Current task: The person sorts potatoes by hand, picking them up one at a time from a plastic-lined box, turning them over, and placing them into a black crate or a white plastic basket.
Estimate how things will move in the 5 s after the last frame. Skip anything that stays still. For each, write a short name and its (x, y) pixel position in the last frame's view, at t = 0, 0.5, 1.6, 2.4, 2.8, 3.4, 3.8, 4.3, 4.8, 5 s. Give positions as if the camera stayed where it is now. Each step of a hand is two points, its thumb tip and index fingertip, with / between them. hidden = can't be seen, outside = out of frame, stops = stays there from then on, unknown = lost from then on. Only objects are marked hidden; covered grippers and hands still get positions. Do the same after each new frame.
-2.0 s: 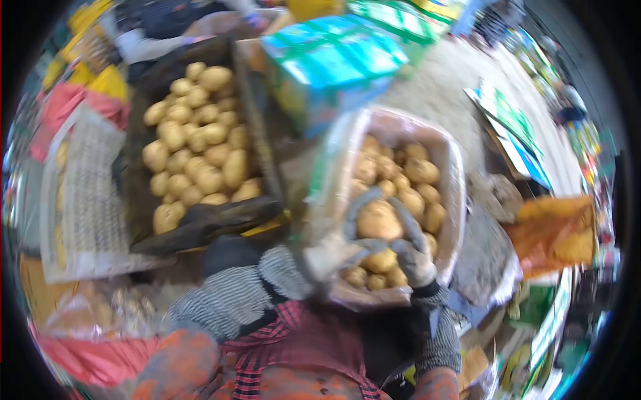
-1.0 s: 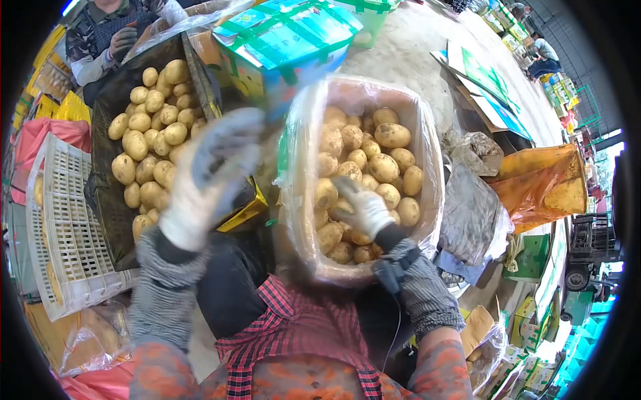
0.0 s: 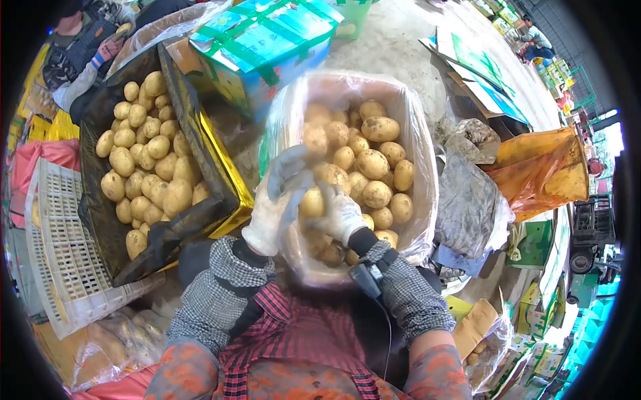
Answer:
long yellow potato: (312, 203) (316, 191) (324, 211) (189, 241) (142, 233) (141, 238) stops
oval yellow potato: hidden hidden hidden hidden hidden (348, 229) (337, 212) (337, 206) (337, 212) (281, 223)
left hand: (304, 180)/(301, 151) (333, 224)/(311, 159) (326, 203)/(329, 181) (187, 225)/(199, 181) (144, 239)/(143, 224) (267, 199)/(275, 170) (298, 200)/(297, 171) (333, 219)/(324, 184) (333, 229)/(321, 181) (293, 252)/(267, 191)
right hand: (311, 219)/(322, 182) (343, 201)/(341, 167) (339, 213)/(343, 177) (370, 178)/(362, 164) (377, 171)/(371, 158) (347, 238)/(348, 214) (341, 211)/(334, 197) (346, 206)/(337, 190) (357, 219)/(351, 196) (351, 211)/(334, 195)

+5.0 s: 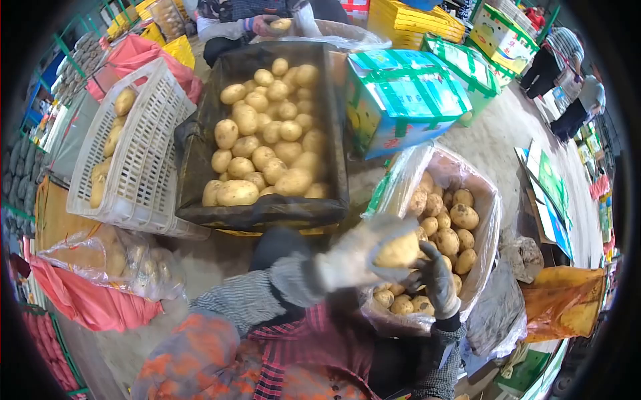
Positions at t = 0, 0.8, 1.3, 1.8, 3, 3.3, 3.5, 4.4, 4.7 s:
oval yellow potato: (397, 250) (221, 158) (218, 164) stops
rounded yellow potato: hidden (418, 278) (412, 268) (428, 256) (245, 162) stops
speckled oval potato: (417, 239) (417, 239) (417, 239) (417, 239) (419, 241) (417, 233) (431, 227) (387, 210) (287, 148)
left hand: (401, 274)/(412, 222) (251, 158)/(259, 147) (417, 251)/(421, 235) (433, 264)/(437, 239) (352, 193)/(367, 165) (419, 225)/(421, 205) (423, 222)/(425, 211) (398, 225)/(403, 192) (293, 162)/(305, 154)
right hand: (435, 267)/(426, 249) (454, 269)/(456, 259) (411, 280)/(419, 260) (448, 260)/(443, 252) (417, 252)/(435, 234) (431, 235)/(423, 227) (453, 231)/(439, 218) (468, 242)/(465, 228) (480, 242)/(481, 232)

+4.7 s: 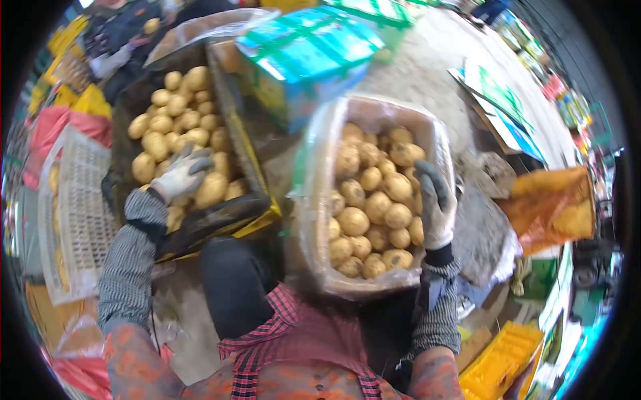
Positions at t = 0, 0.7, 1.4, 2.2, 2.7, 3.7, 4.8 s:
potato with dark blemishes: (398, 187) (385, 203) (376, 209) (361, 211) (364, 207) (368, 208) hidden
left hand: (201, 172)/(210, 159) (375, 229)/(368, 181) (369, 231)/(375, 181) (358, 201)/(359, 177) (363, 196)/(363, 173) (369, 211)/(371, 175) unknown
right hand: (423, 182)/(421, 170) (383, 207)/(379, 194) (389, 203)/(385, 182) (375, 223)/(360, 196) (365, 235)/(381, 182) (370, 234)/(379, 186) (405, 197)/(408, 182)

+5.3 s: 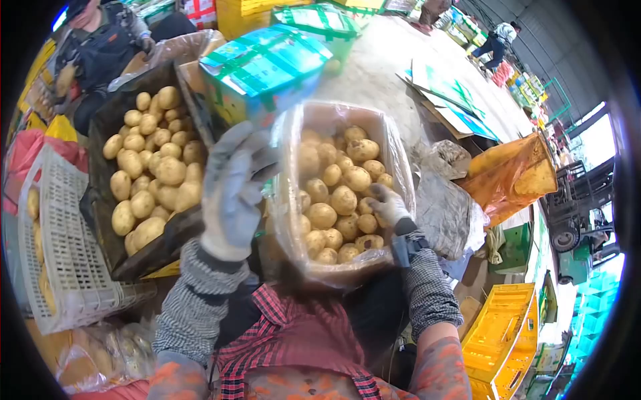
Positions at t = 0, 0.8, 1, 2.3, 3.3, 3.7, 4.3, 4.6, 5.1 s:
large round scuffed potato: (357, 179) (354, 178) (347, 169) (333, 182) (333, 190) (328, 197) (328, 206) (326, 197) (331, 198)
left hand: (233, 156)/(241, 130) (279, 154)/(288, 146) (296, 162)/(297, 152) (323, 199)/(322, 161) (324, 169)/(346, 168) (316, 174)/(337, 173) (324, 188)/(342, 181) (307, 179)/(329, 187) (311, 186)/(329, 185)
right hand: (369, 202)/(374, 188) (360, 189)/(355, 163) (349, 183)/(347, 157) (336, 206)/(342, 158) (344, 193)/(338, 166) (342, 189)/(336, 168) (337, 192)/(327, 179) (339, 193)/(333, 179) (336, 200)/(333, 168)

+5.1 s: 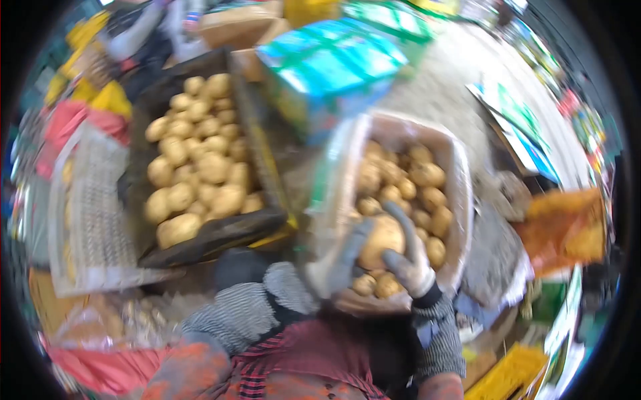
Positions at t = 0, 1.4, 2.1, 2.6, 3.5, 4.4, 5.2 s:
large round scuffed potato: (382, 241) (239, 168) (237, 168) (241, 176) stops
oblong yellow potato: hidden (438, 247) (423, 215) (388, 229) (361, 259) (230, 202) (88, 351)
left hand: (362, 224)/(383, 223) (245, 183)/(246, 147) (246, 172)/(237, 149) (396, 251)/(390, 201) (351, 260)/(360, 244) (207, 187)/(238, 186) (81, 362)/(80, 349)
right hand: (386, 248)/(391, 207) (467, 206)/(470, 194) (430, 209)/(433, 202) (404, 237)/(401, 202) (363, 252)/(367, 222) (429, 207)/(422, 199) (416, 219)/(418, 213)

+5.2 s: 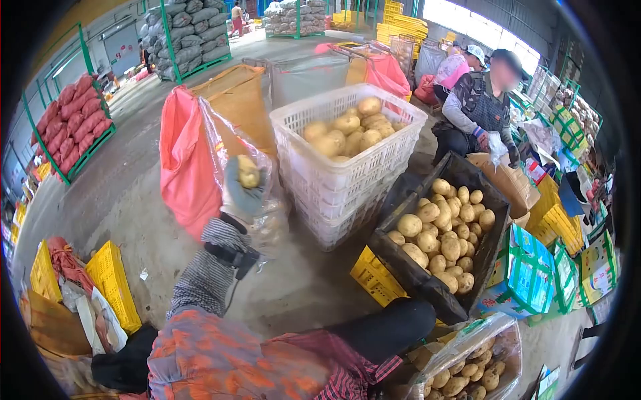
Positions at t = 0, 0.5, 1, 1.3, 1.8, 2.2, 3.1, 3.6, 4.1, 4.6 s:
smooth round potato: hidden hidden outside (472, 399) (485, 369) (481, 371) (475, 286) (454, 290) (460, 296) (474, 287)
left hand: (230, 161)/(244, 159) (235, 146)/(250, 148) (496, 297)/(504, 295) (492, 355)/(492, 356) (473, 378)/(497, 354) (469, 384)/(491, 359) (467, 299)/(483, 284) (462, 285)/(465, 283) (468, 288)/(468, 287) (472, 299)/(483, 277)
right hand: (464, 393)/(465, 392) outside outside outside/(479, 395) (474, 380)/(494, 366) (469, 380)/(497, 366) (484, 381)/(494, 373) (497, 398)/(504, 392) (496, 397)/(500, 392) (488, 396)/(494, 391)

